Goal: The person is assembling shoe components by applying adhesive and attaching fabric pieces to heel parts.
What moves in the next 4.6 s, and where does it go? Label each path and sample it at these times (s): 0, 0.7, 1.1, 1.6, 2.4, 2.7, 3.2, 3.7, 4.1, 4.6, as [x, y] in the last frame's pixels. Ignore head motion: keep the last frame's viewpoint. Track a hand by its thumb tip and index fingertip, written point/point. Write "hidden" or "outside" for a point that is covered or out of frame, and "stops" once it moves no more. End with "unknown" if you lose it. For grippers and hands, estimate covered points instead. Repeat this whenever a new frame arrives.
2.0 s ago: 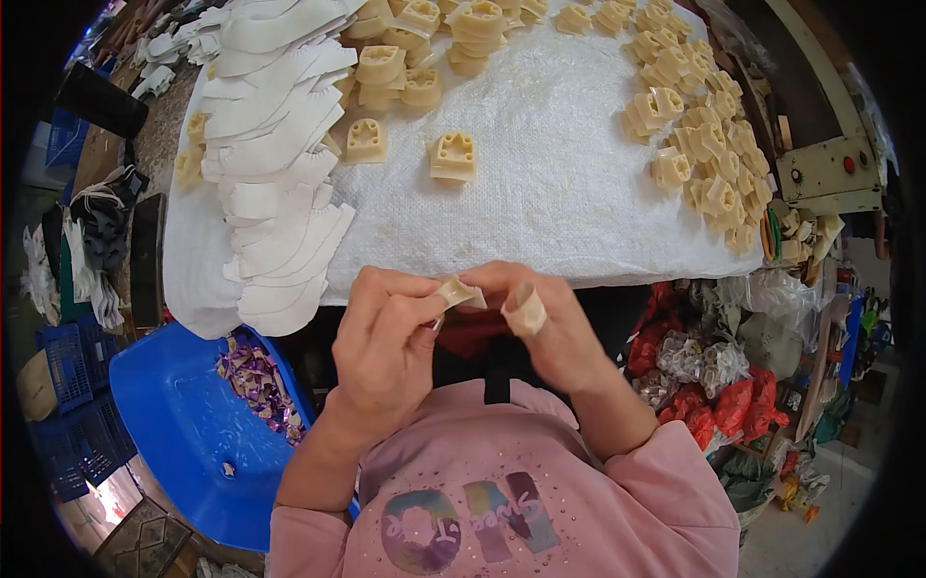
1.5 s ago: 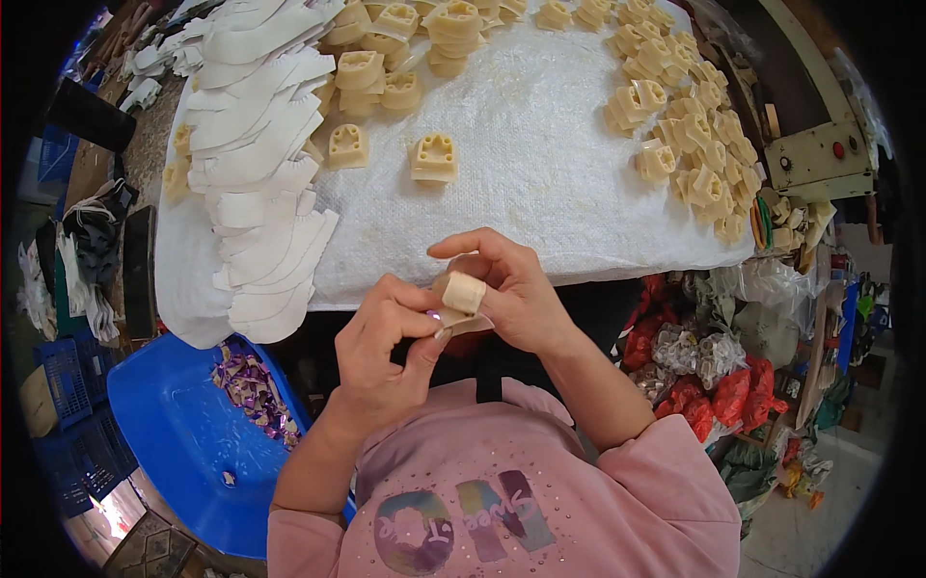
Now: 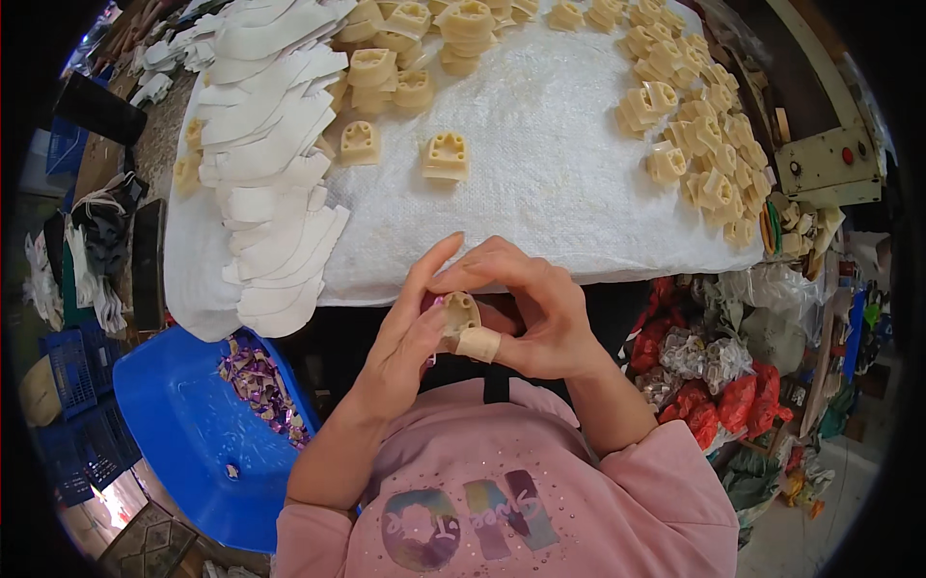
beige plastic heel block: [459, 314] [456, 340] [431, 309] [429, 283] [446, 300] [452, 310] [444, 300] [438, 300] [428, 290] [244, 368]
shiny purple fabric strip with white backing: [437, 306] [430, 315] [414, 301] [408, 278] [445, 325] [450, 281] [442, 268] [440, 296] [424, 281] [243, 359]
left hand: [432, 311]/[439, 238] [424, 331]/[424, 249] [409, 299]/[407, 240] [418, 326]/[378, 212] [453, 314]/[440, 268] [478, 315]/[435, 287] [474, 294]/[426, 283] [446, 324]/[440, 295] [426, 310]/[420, 290] [251, 371]/[241, 365]
right hand: [455, 338]/[453, 272] [433, 316]/[420, 313] [442, 315]/[412, 275] [421, 300]/[443, 262] [460, 270]/[459, 275] [474, 274]/[444, 274] [466, 272]/[437, 264] [462, 306]/[431, 273] [422, 303]/[441, 281] [342, 235]/[314, 219]

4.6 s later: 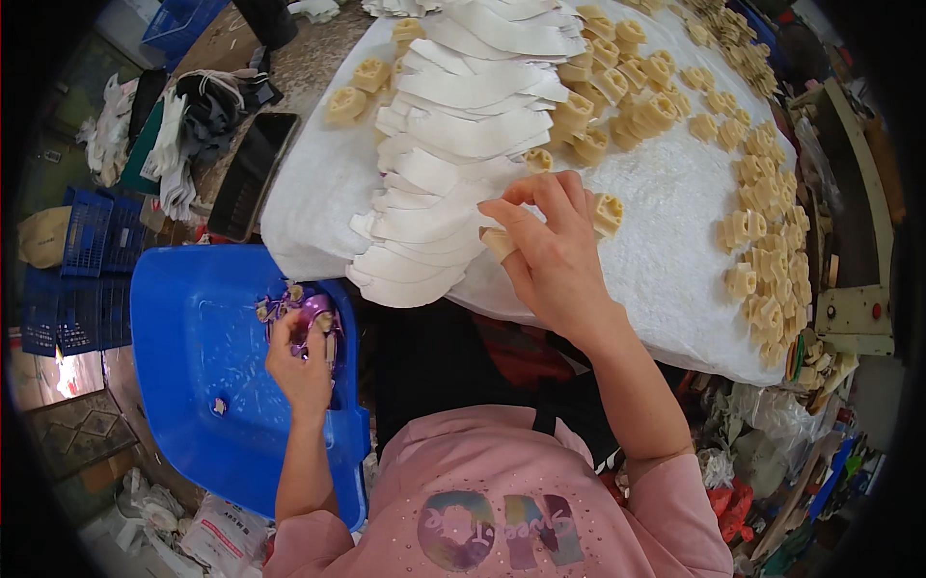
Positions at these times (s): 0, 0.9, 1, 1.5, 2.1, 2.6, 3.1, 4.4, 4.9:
beige plastic heel block: [608, 214] [608, 214] [608, 214] [608, 214] [597, 212] [652, 204] [584, 331] [566, 310] [572, 337]
shiny purple fabric strip with white backing: hidden hidden hidden [594, 193] [515, 274] [557, 244] [538, 289] [549, 311] [560, 330]
left hand: [315, 324]/[305, 313] [421, 291]/[423, 262] [424, 294]/[428, 264] [404, 291]/[417, 264] [510, 273]/[534, 265] [557, 242]/[573, 234] [540, 298]/[572, 282] [542, 327]/[551, 307] [563, 329]/[560, 314]
right hand: [502, 241]/[490, 216] [415, 233]/[406, 226] [424, 237]/[415, 229] [682, 173]/[678, 159] [606, 237]/[605, 204] [648, 213]/[653, 186] [579, 329]/[614, 320] [580, 341]/[578, 332] [570, 353]/[577, 339]

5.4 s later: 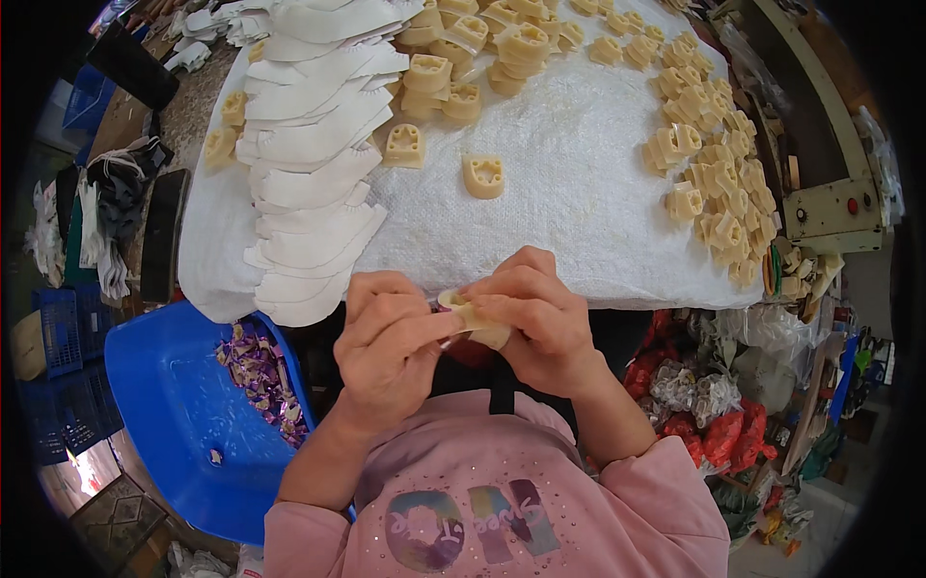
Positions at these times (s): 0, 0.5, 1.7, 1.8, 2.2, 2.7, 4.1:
beige plastic heel block: [463, 309] [471, 333] [487, 320] [485, 317] [486, 308] [495, 307] [464, 318]
shiny purple fabric strip with white backing: [450, 329] [491, 304] [492, 333] [473, 309] [462, 296] [510, 316] [449, 289]
left hand: [451, 314]/[448, 322] [450, 344]/[450, 345] [465, 335]/[468, 333] [472, 323]/[469, 314] [476, 302]/[470, 285] [491, 324]/[480, 311] [436, 306]/[449, 256]
right hand: [475, 337]/[475, 312] [530, 304]/[502, 284] [480, 303]/[470, 269] [493, 279]/[477, 254] [495, 299]/[494, 281] [534, 320]/[520, 278] [483, 320]/[448, 270]

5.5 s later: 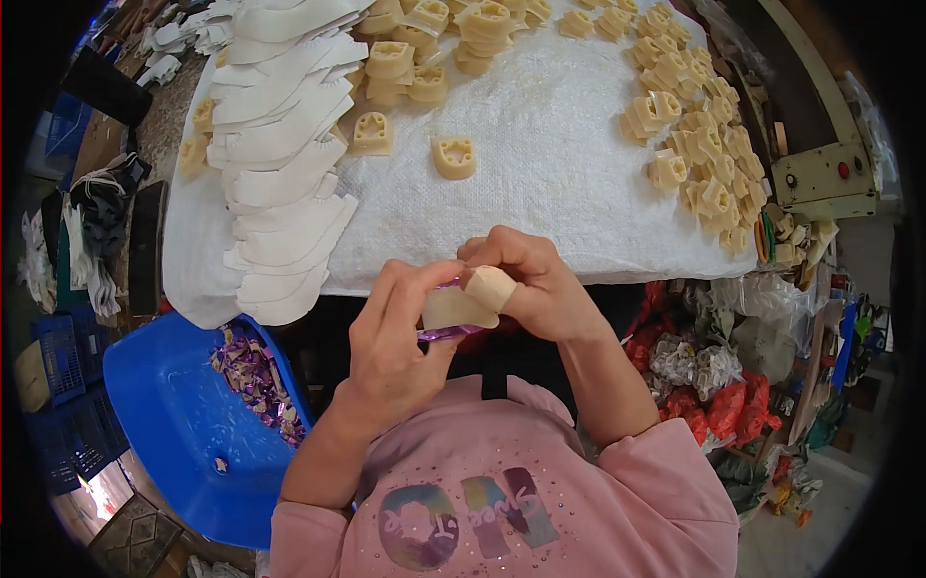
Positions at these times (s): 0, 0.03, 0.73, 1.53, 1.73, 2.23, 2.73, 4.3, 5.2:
beige plastic heel block: [454, 308] [453, 307] [451, 295] [270, 331] [238, 377] hidden hidden hidden hidden
shiny purple fabric strip with white backing: [449, 331] [447, 330] [461, 265] [277, 322] [237, 363] hidden hidden hidden hidden
left hand: [464, 315]/[452, 269] [464, 316]/[454, 271] [475, 288]/[439, 270] [292, 319]/[250, 309] [250, 371]/[220, 365] [300, 300]/[289, 282] [303, 296]/[290, 277] [272, 292]/[239, 254] [260, 280]/[235, 239]
right hand: [471, 272]/[469, 280] [469, 278]/[470, 284] [479, 254]/[444, 258] [394, 242]/[378, 211] [381, 224]/[355, 201] [283, 241]/[281, 233] [266, 244]/[267, 237] [290, 254]/[281, 243] [303, 257]/[283, 246]

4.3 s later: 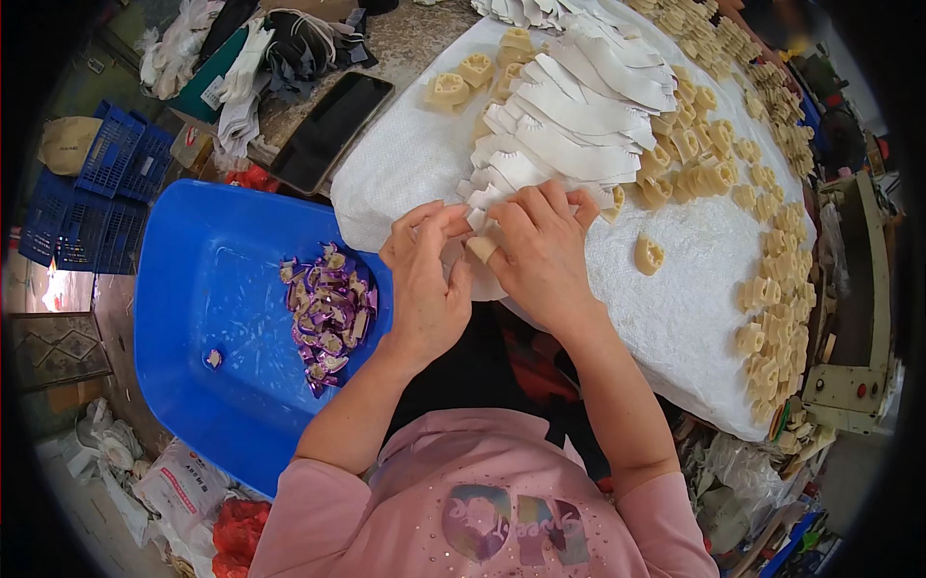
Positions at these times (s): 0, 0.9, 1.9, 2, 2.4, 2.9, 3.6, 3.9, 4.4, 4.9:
beige plastic heel block: [648, 256] [648, 256] [648, 256] [648, 256] [648, 256] [648, 256] [667, 267] [659, 284] [640, 356] [627, 351]
shiny purple fabric strip with white backing: hidden [485, 232] [573, 221] [609, 229] [684, 276] [581, 285] [576, 292] [579, 295] [602, 312] [595, 314]
left hand: [454, 260]/[458, 210] [457, 243]/[461, 194] [463, 238]/[460, 221] [461, 235]/[460, 222] [512, 285]/[521, 249] [571, 286]/[588, 270] [566, 290]/[581, 275] [566, 293]/[584, 279] [601, 326]/[624, 310] [600, 335]/[618, 317]
right hand: [496, 241]/[502, 229] [503, 251]/[499, 232] [599, 230]/[603, 220] [647, 240]/[650, 233] [694, 302]/[708, 291] [650, 260]/[665, 241] [652, 290]/[667, 270] [657, 300]/[669, 279] [628, 351]/[667, 348] [617, 353]/[655, 349]

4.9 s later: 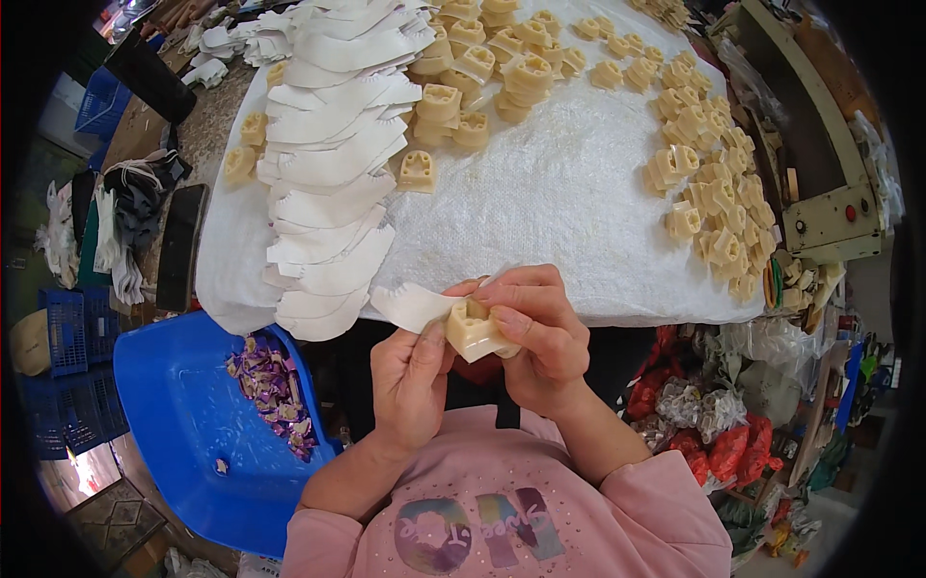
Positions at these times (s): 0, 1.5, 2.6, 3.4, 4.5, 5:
beige plastic heel block: [476, 328] [481, 334] [486, 352] [489, 351] [494, 328] [494, 330]
shiny purple fabric strip with white backing: [421, 306] [460, 332] [501, 329] [494, 367] [473, 326] [472, 336]
left hand: [433, 326]/[467, 290] [468, 338]/[457, 321] [470, 361]/[467, 362] [476, 353]/[466, 358] [481, 328]/[471, 318] [484, 357]/[482, 351]
right hand: [483, 328]/[493, 317] [480, 347]/[476, 333] [536, 323]/[511, 314] [509, 342]/[489, 303] [494, 325]/[494, 313] [495, 351]/[484, 280]

